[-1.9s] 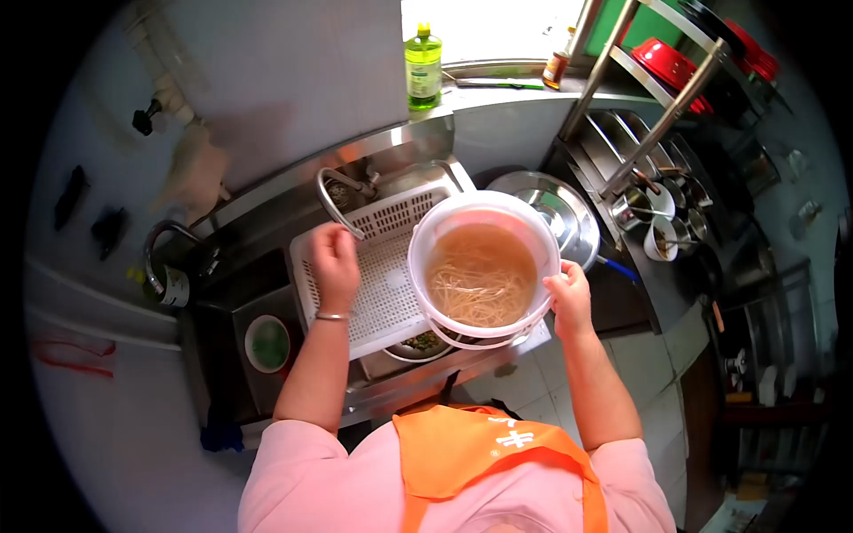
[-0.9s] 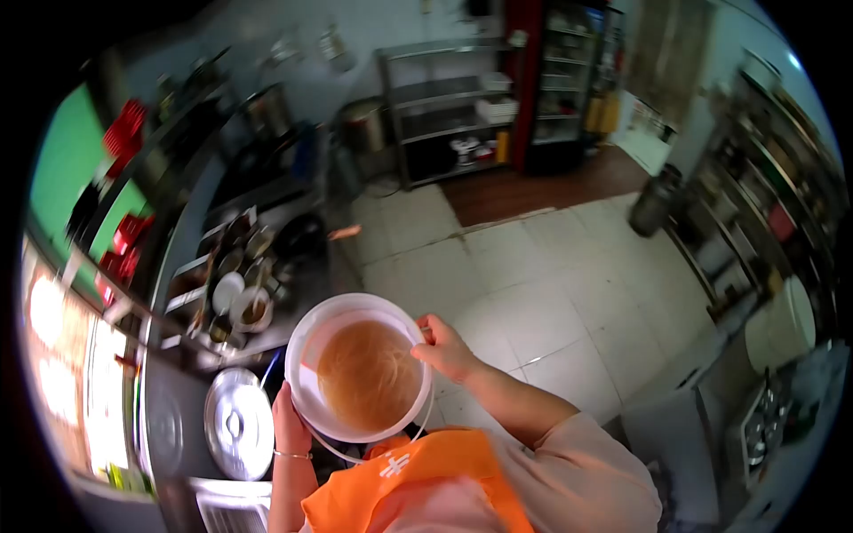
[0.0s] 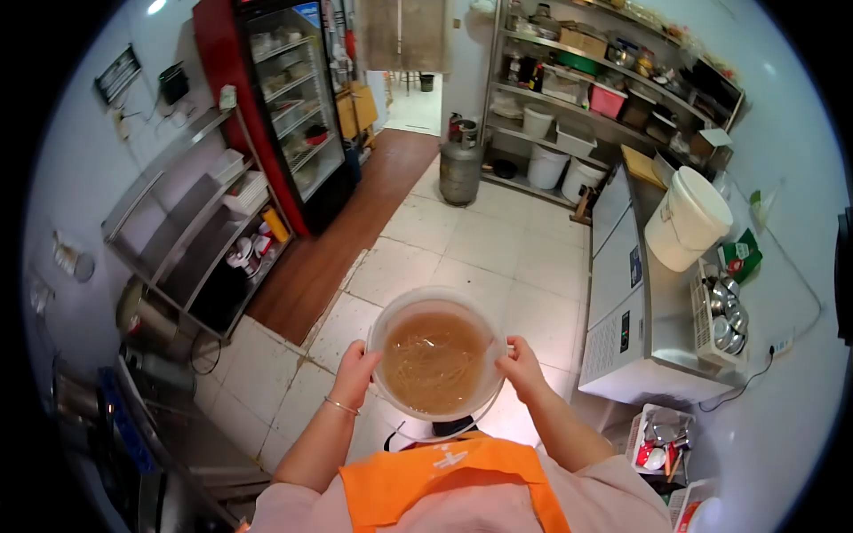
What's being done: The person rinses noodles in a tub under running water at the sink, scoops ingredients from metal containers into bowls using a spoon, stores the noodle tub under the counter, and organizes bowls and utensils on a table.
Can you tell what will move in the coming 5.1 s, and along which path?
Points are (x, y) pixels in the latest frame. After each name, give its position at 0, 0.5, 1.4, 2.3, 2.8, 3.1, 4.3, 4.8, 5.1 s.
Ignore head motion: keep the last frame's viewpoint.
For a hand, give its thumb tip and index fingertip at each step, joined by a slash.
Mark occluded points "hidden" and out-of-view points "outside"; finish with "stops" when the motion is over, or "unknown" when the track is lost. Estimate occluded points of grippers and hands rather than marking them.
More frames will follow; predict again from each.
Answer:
round white bucket of thin noodles: (436, 354) (490, 170) (521, 119) (528, 103) (541, 105) (540, 111) (543, 117) (537, 108) (535, 104)
left hand: (376, 351)/(376, 352) (454, 169)/(454, 171) (505, 111)/(501, 114) (524, 97)/(517, 101) (540, 101)/(532, 103) (541, 104)/(533, 107) (535, 111)/(537, 119) (514, 129)/(514, 133) (515, 122)/(515, 126)
right hand: (497, 356)/(498, 337) (527, 186)/(529, 184) (546, 133)/(548, 141) (543, 111)/(547, 115) (551, 115)/(556, 118) (550, 122)/(554, 124) (556, 125)/(556, 129) (552, 113)/(547, 114) (548, 110)/(545, 111)

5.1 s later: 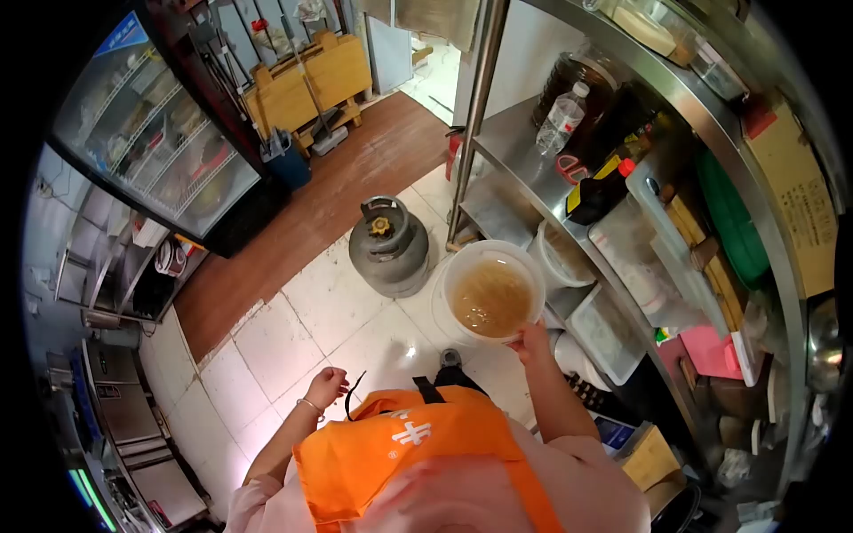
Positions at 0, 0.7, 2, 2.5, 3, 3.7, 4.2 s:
round white bucket of thin noodles: (493, 292) (502, 212) (520, 195) (520, 195) hidden hidden hidden
rectangular white tub of wide noodles: (606, 333) (606, 333) (606, 333) (606, 333) (612, 340) (607, 362) (610, 367)
left hand: (342, 368)/(344, 372) (334, 410)/(335, 413) (407, 325)/(404, 327) (481, 337)/(473, 335) (539, 299)/(534, 297) (615, 303)/(609, 299) (601, 319)/(606, 312)
right hand: (518, 324)/(523, 307) (509, 237)/(521, 233) (554, 386)/(550, 388) (617, 337)/(604, 336) (610, 346)/(610, 345) (587, 402)/(587, 401) (586, 419)/(590, 425)

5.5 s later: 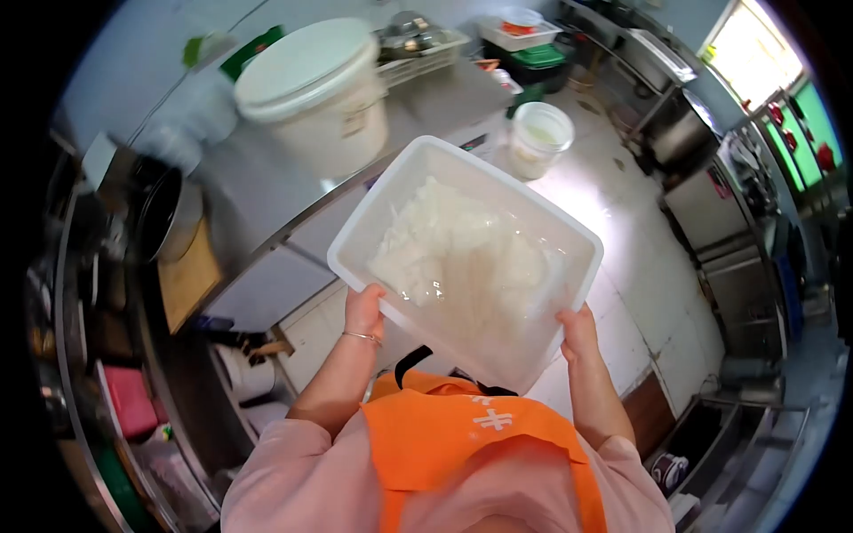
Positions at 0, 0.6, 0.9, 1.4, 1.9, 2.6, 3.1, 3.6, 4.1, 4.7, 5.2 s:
rectangular white tub of wide noodles: (467, 261) (694, 135) (717, 115) (710, 76) (697, 49) (689, 37) stops
left hand: (382, 286)/(379, 263) (655, 118)/(649, 111) (683, 99)/(679, 96) (687, 65)/(685, 65) (675, 40)/(673, 39) (671, 29)/(670, 30) (666, 22)/(661, 18) (669, 26)/(667, 28) stops
right hand: (559, 310)/(558, 285) (723, 198)/(721, 192) (740, 164)/(737, 161) (734, 114)/(732, 113) (718, 75)/(717, 75) (708, 60)/(707, 62) (705, 59)/(706, 62) (708, 59)/(708, 61) (712, 57)/(712, 59) stops

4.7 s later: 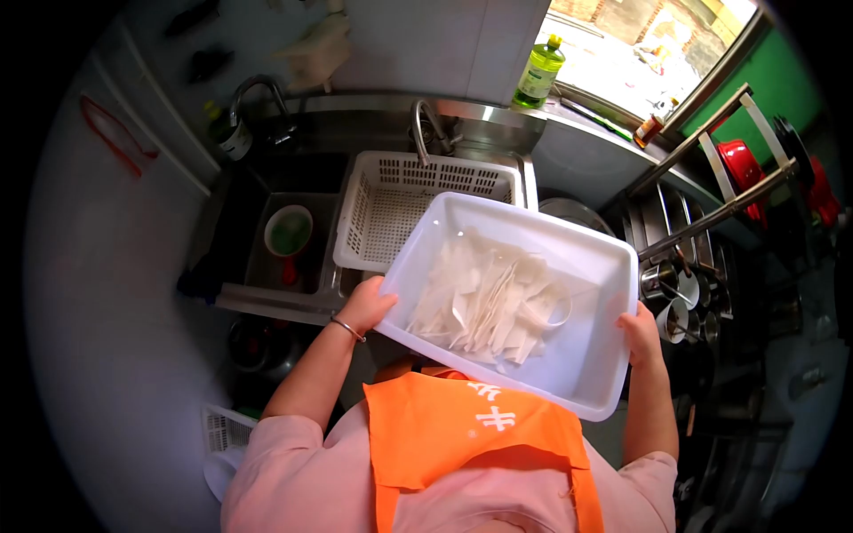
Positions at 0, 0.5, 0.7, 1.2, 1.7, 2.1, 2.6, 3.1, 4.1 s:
rectangular white tub of wide noodles: (509, 301) (506, 301) (504, 301) (502, 301) (499, 300) (489, 295) (477, 288) (513, 276) (539, 266)
left hand: (394, 295)/(397, 285) (393, 296)/(396, 287) (392, 295)/(395, 286) (390, 293)/(395, 285) (387, 291)/(394, 284) (380, 287)/(388, 281) (372, 278)/(380, 255) (393, 267)/(403, 245) unknown
right hand: (620, 317)/(615, 301) (620, 317)/(614, 301) (618, 317)/(612, 301) (616, 317)/(610, 298) (615, 314)/(609, 294) (607, 309)/(599, 286) (598, 301)/(590, 281) (620, 284)/(611, 263) (639, 268)/(633, 246)

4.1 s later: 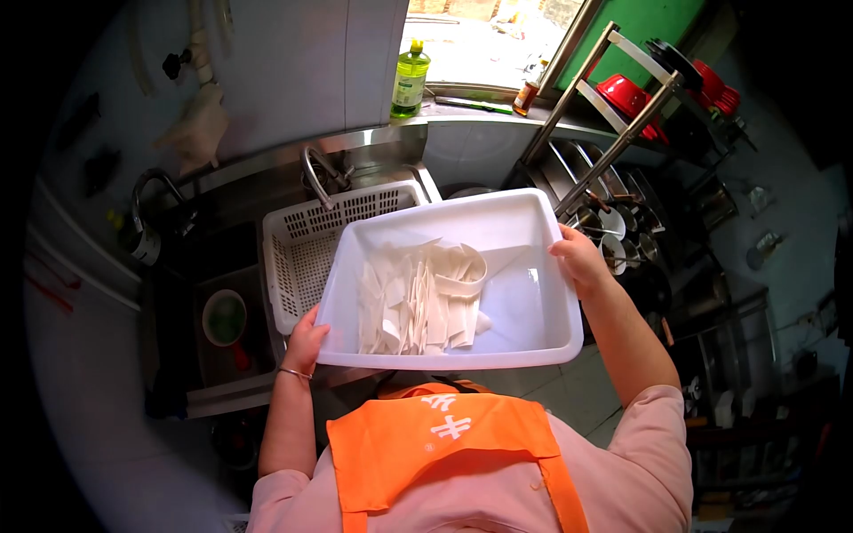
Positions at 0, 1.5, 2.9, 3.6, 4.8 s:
rectangular white tub of wide noodles: (450, 281) (408, 318) (427, 326) (416, 310) (424, 263)
right hand: (551, 247)/(538, 227) (542, 263)/(541, 239) (530, 357)/(529, 316) (529, 314)/(519, 274) (527, 231)/(511, 202)

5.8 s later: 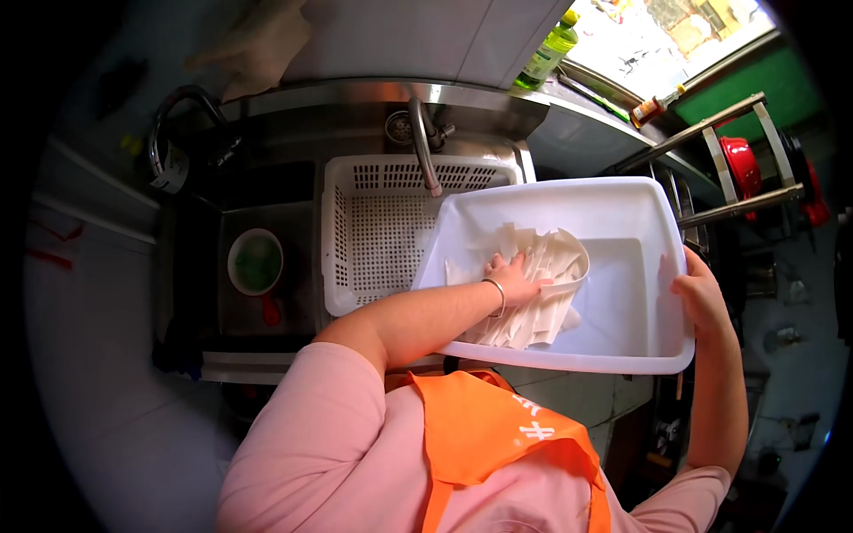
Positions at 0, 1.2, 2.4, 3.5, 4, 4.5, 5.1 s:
rectangular white tub of wide noodles: (562, 274) (555, 267) (541, 243) (523, 215) (510, 206) stops
left hand: (550, 281)/(519, 247) (512, 254)/(503, 236) unknown
right hand: (675, 284)/(664, 241) (671, 282)/(669, 227) (651, 234)/(646, 180) (610, 166)/(595, 120) (580, 150)/(570, 105) (579, 150)/(568, 104) (590, 153)/(576, 104)

